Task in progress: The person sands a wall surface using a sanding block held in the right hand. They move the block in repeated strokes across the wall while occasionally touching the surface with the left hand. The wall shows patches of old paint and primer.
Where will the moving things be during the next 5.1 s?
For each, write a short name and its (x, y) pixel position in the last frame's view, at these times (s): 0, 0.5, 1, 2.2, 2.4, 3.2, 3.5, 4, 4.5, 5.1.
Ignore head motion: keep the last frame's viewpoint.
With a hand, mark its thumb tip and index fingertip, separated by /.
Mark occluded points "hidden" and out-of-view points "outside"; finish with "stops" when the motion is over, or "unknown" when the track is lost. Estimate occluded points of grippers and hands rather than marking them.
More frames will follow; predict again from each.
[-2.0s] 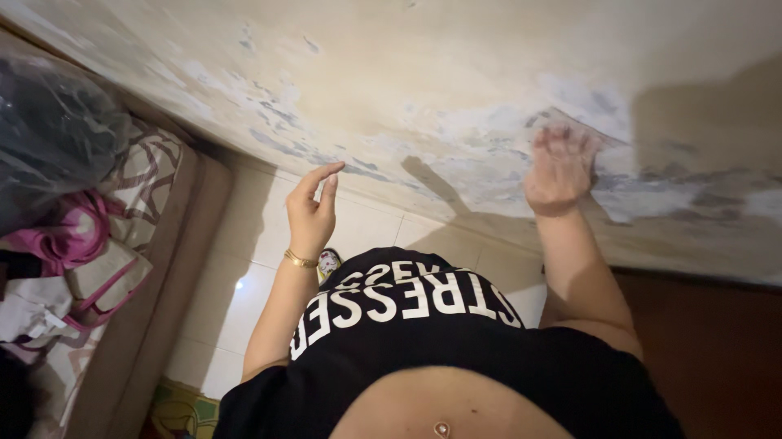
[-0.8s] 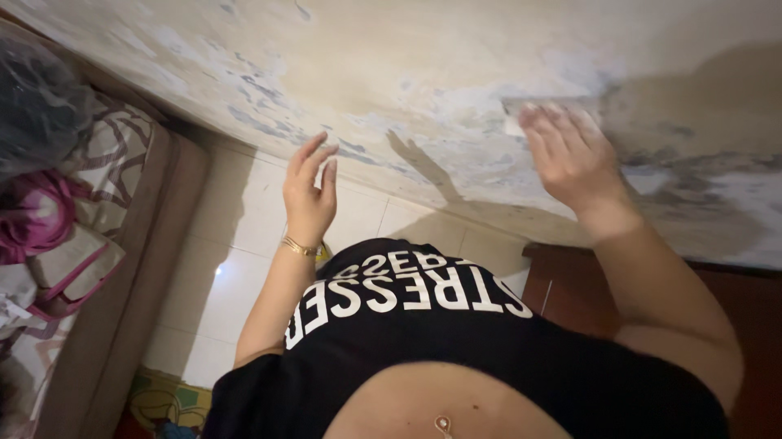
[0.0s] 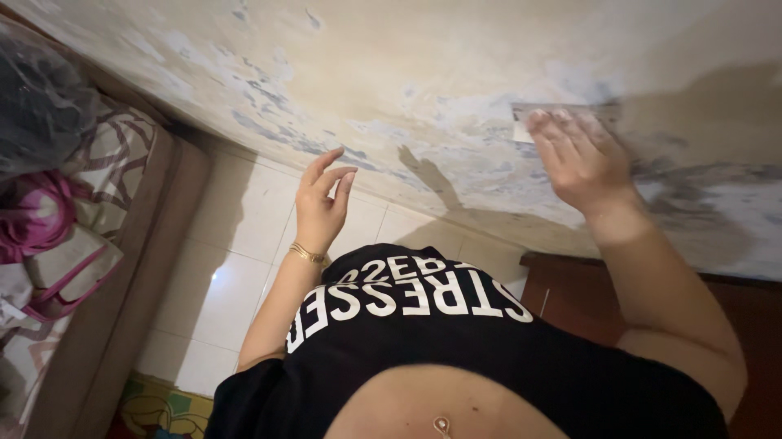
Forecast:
folded sandpaper piece: (563, 123) (525, 108) (469, 80) (481, 115) (408, 89) (378, 82) (479, 126) (376, 82) (412, 104) (352, 90)
left hand: (351, 176)/(353, 170) (342, 161)/(346, 153) (342, 175)/(346, 165) (340, 198)/(342, 188) (322, 202)/(324, 193) (301, 199)/(302, 188) (315, 192)/(316, 181) (293, 187)/(294, 176) (304, 184)/(304, 174) (252, 193)/(251, 182)
right hand: (539, 130)/(531, 117) (514, 126)/(505, 100) (466, 108)/(448, 78) (479, 137)/(464, 114) (414, 117)/(394, 89) (388, 112)/(370, 86) (472, 147)/(455, 123) (383, 109)/(361, 82) (416, 129)/(396, 105) (362, 114)/(337, 91)

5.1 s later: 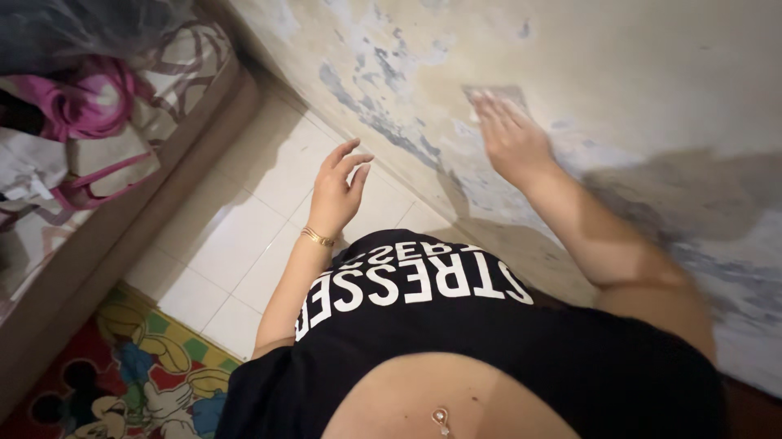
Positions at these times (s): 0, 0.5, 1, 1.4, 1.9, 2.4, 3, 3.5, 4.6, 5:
folded sandpaper piece: (495, 104) (499, 118) (427, 62) (499, 116) (471, 91) (426, 55) (470, 84) (495, 105) (436, 35) (514, 83)
left hand: (366, 168)/(369, 158) (359, 167)/(362, 157) (357, 169)/(360, 159) (371, 173)/(374, 164) (362, 164)/(366, 154) (370, 164)/(374, 156) (381, 173)/(385, 166) (377, 161)/(381, 152) stops
right hand: (493, 129)/(481, 99) (496, 146)/(486, 114) (430, 93)/(418, 60) (492, 138)/(483, 110) (471, 120)/(462, 88) (429, 90)/(418, 55) (470, 113)/(458, 82) (490, 133)/(484, 104) (434, 69)/(428, 37) (509, 113)/(499, 79)

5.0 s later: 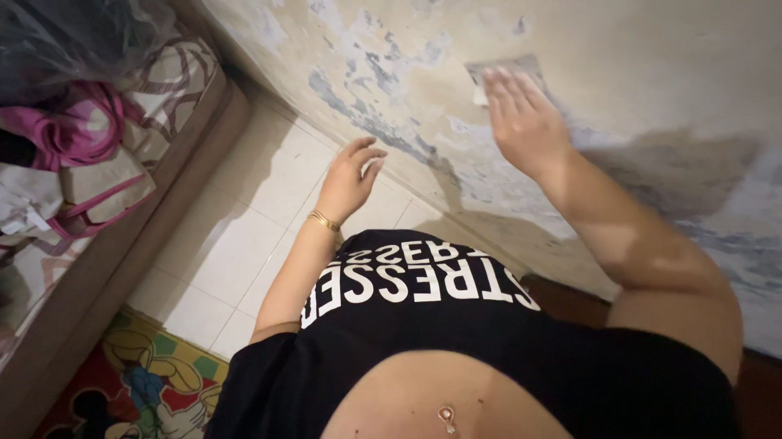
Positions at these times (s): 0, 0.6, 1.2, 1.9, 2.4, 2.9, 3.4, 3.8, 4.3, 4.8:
folded sandpaper piece: (507, 80) (439, 37) (410, 18) (418, 23) (498, 76) (439, 39) (410, 22) (496, 75) outside (461, 56)
left hand: (380, 163)/(383, 155) (357, 167)/(360, 159) (356, 164)/(359, 154) (366, 165)/(371, 157) (378, 174)/(382, 166) (357, 169)/(360, 161) (372, 175)/(374, 169) (379, 179)/(381, 173) (355, 170)/(358, 162) (367, 176)/(371, 170)
right hand: (504, 110)/(492, 78) (442, 75)/(432, 43) (409, 52)/(401, 19) (419, 58)/(408, 22) (495, 103)/(485, 70) (441, 77)/(431, 41) (409, 55)/(402, 22) (483, 100)/(482, 73) (394, 37)/outside (458, 82)/(451, 52)

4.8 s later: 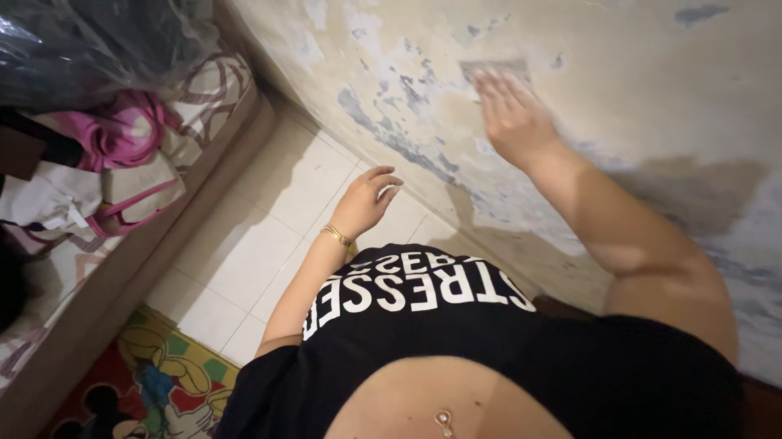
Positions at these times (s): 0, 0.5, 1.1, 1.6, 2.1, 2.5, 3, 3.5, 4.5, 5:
folded sandpaper piece: (495, 79) (492, 62) (427, 21) (488, 62) (500, 67) (445, 19) (533, 95) (443, 18) (533, 95) (450, 16)
left hand: (396, 188)/(400, 183) (377, 184)/(381, 176) (372, 176)/(376, 167) (403, 181)/(406, 176) (389, 180)/(392, 174) (396, 177)/(399, 172) (406, 183)/(410, 177) (385, 178)/(387, 171) (402, 183)/(404, 178) (382, 175)/(385, 168)
right hand: (490, 103)/(484, 76) (481, 90)/(482, 62) (422, 54)/(422, 22) (485, 93)/(477, 60) (495, 105)/(488, 71) (440, 54)/(439, 25) (524, 122)/(520, 89) (442, 56)/(437, 16) (525, 122)/(519, 91) (446, 52)/(443, 18)

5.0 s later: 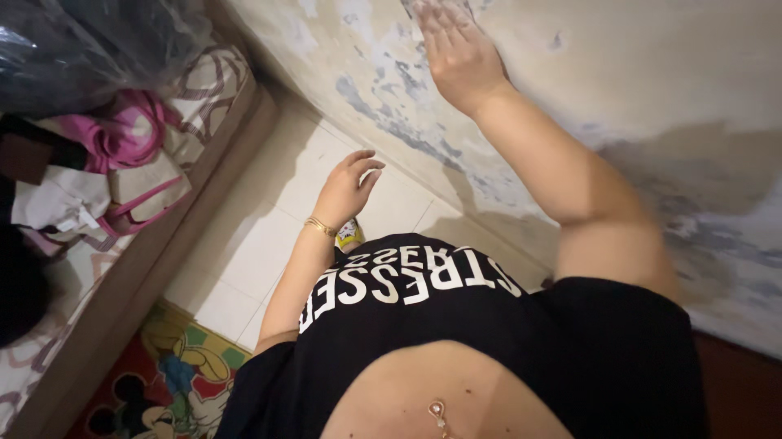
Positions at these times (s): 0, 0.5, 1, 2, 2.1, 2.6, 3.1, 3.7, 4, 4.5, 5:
folded sandpaper piece: (437, 13) (486, 57) (406, 84) (496, 153) (501, 152) (518, 119) (490, 80) (514, 93) (458, 45) (500, 74) (523, 89)
left hand: (376, 176)/(380, 169) (396, 172)/(401, 166) (367, 148)/(358, 122) (465, 140)/(466, 136) (460, 139)/(461, 127) (393, 55)/(393, 8) outside outside outside outside outside
right hand: (435, 51)/(430, 16) (486, 86)/(476, 54) (419, 95)/(414, 69) (501, 160)/(496, 144) (498, 162)/(495, 147) (497, 119)/(502, 106) (478, 77)/(481, 53) (499, 91)/(499, 68) (451, 55)/(446, 18) (491, 76)/(486, 47) (512, 91)/(510, 64)

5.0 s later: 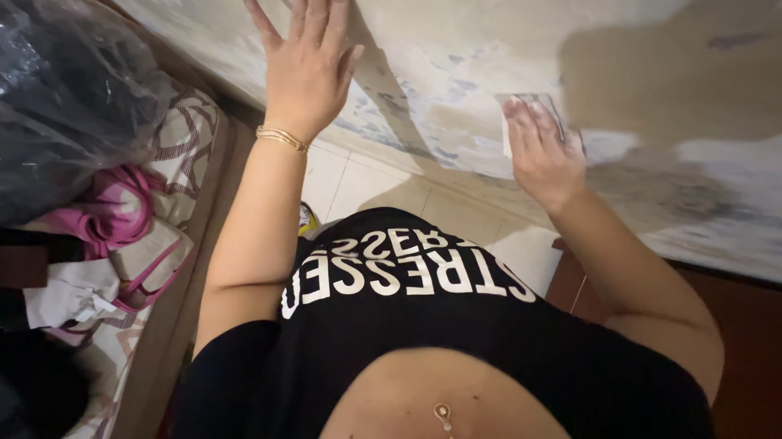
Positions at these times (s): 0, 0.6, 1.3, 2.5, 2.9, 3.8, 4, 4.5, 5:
folded sandpaper piece: (532, 124) (504, 111) (489, 101) (445, 83) (528, 116) (507, 117) (456, 68) (476, 115) (465, 108)
right hand: (521, 128)/(513, 100) (495, 115)/(484, 84) (486, 112)/(470, 80) (441, 101)/(426, 65) (513, 119)/(502, 89) (495, 117)/(492, 95) (451, 85)/(443, 53) (459, 107)/(462, 91) (452, 104)/(452, 81)

